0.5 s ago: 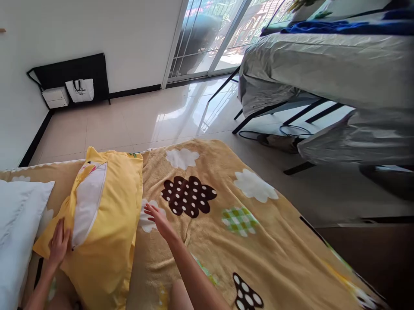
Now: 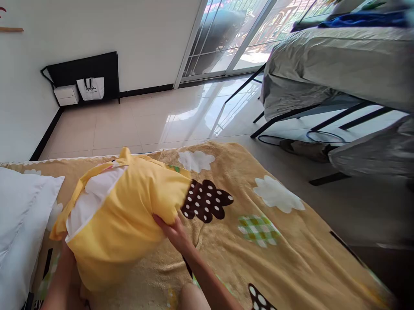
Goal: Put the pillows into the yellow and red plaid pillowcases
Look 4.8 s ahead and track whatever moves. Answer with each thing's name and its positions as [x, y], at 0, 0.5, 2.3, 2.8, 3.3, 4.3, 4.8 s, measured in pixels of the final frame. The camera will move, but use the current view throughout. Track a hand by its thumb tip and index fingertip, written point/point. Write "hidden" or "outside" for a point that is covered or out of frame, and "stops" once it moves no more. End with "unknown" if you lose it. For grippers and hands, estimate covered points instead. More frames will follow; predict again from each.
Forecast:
white pillow in yellow pillowcase: [116, 217] [120, 250] [126, 235] [124, 238] [122, 241] [118, 250] [119, 249]
right hand: [153, 218]/[152, 211] [161, 240]/[154, 227] [178, 202]/[173, 197] unknown

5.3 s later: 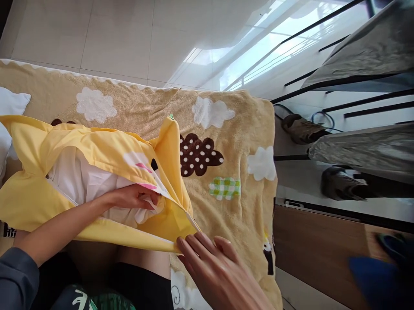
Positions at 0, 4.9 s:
white pillow in yellow pillowcase: [97, 188] [112, 188]
left hand: [154, 210]/[157, 208] [150, 226]/[163, 228]

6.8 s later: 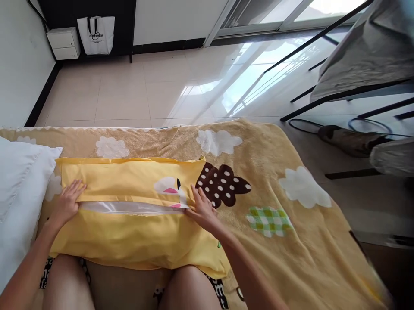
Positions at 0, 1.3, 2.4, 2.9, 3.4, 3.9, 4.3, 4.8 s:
white pillow in yellow pillowcase: [133, 211] [131, 172] [137, 185] [140, 180] [136, 186] [126, 225] [138, 223] [139, 227]
left hand: [74, 199]/[86, 186] [86, 147]/[79, 139] [96, 172]/[90, 163] [91, 167]/[87, 158] [47, 216]/[47, 213] [58, 278]/[59, 279] [61, 280]/[62, 281] [62, 281]/[62, 281]
right hand: [183, 199]/[183, 181] [174, 145]/[174, 145] [166, 179]/[169, 169] [169, 172]/[174, 166] unknown

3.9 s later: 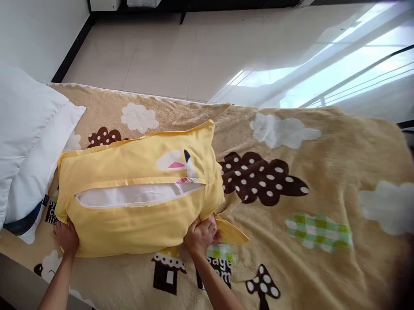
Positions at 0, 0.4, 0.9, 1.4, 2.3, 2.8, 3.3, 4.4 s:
white pillow in yellow pillowcase: [137, 194] [150, 195] [150, 199] [146, 204] [142, 197] [142, 188] [155, 157] [146, 173]

